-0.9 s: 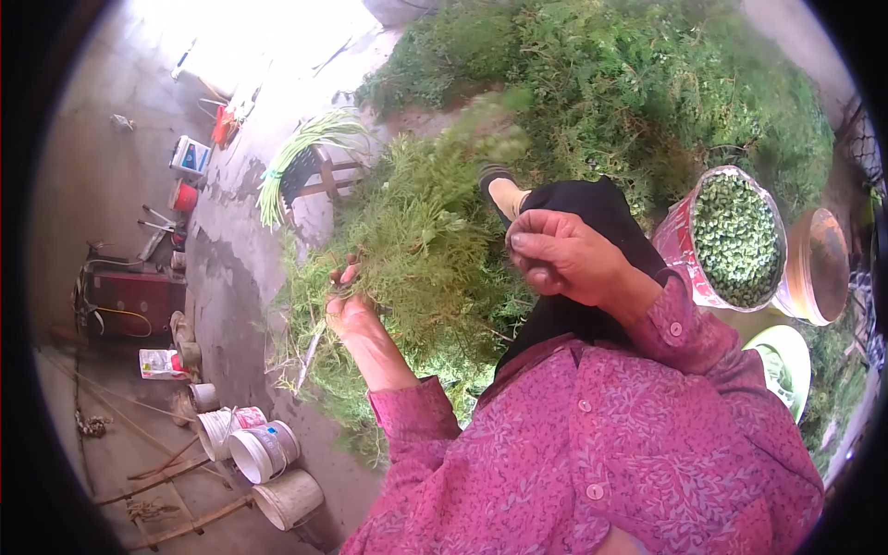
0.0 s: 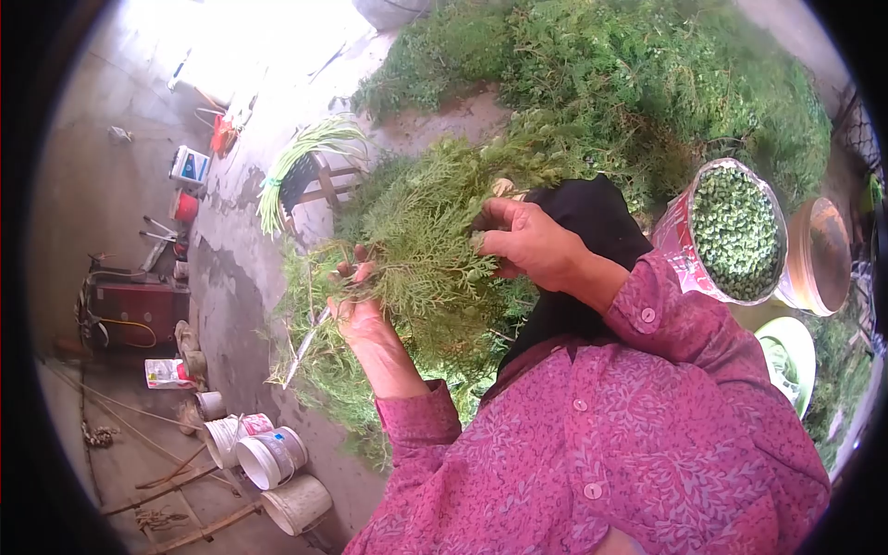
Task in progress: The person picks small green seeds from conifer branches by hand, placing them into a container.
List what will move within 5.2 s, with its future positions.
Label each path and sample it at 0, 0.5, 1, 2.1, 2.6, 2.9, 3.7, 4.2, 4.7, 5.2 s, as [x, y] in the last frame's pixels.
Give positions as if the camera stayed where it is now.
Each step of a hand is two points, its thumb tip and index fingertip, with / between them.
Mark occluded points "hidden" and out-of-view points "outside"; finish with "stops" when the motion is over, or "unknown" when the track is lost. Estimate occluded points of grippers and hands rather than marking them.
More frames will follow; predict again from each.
bunch of green conifer branches: [427, 243] [429, 246] [416, 228] [416, 235] [417, 240] [417, 238] [422, 238] [426, 236] [425, 240] [448, 234]
left hand: [329, 277]/[332, 266] [324, 274]/[331, 268] [328, 281]/[330, 274] [333, 272]/[337, 261] [327, 278]/[331, 267] [320, 274]/[324, 267] [336, 276]/[339, 267] [331, 272]/[349, 255] [343, 281]/[345, 271] [356, 260]/[358, 251]
right hand: [473, 243]/[467, 234] [478, 269]/[475, 250] [584, 253]/[585, 243] [459, 293]/[475, 271] [519, 269]/[514, 268] [477, 239]/[485, 251] [500, 256]/[487, 253] [452, 303]/[448, 277] [647, 196]/[640, 192] [601, 246]/[595, 215]

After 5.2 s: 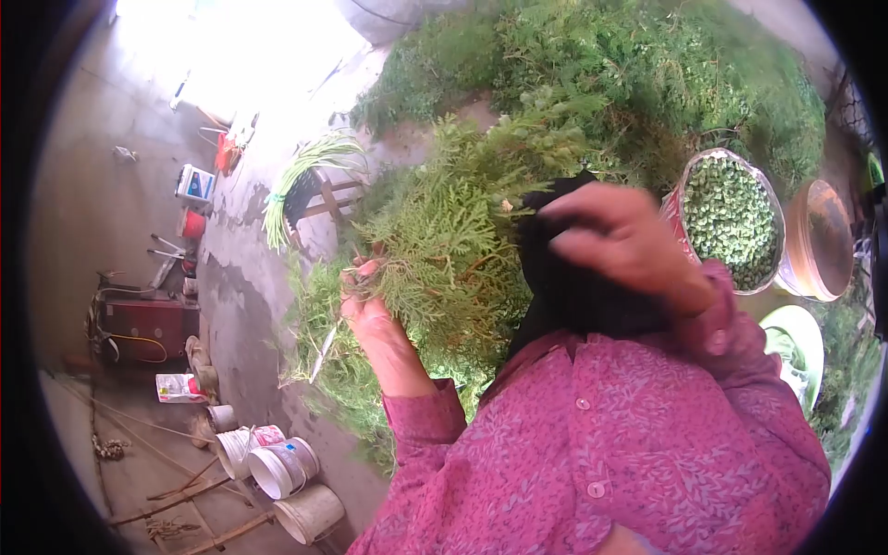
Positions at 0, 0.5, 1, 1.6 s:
left hand: [353, 267]/[355, 258] [341, 276]/[351, 265] [339, 283]/[358, 258] [332, 290]/[352, 266]
right hand: [570, 238]/[564, 209] [452, 271]/[447, 242] [461, 333]/[469, 322] [487, 246]/[488, 236]

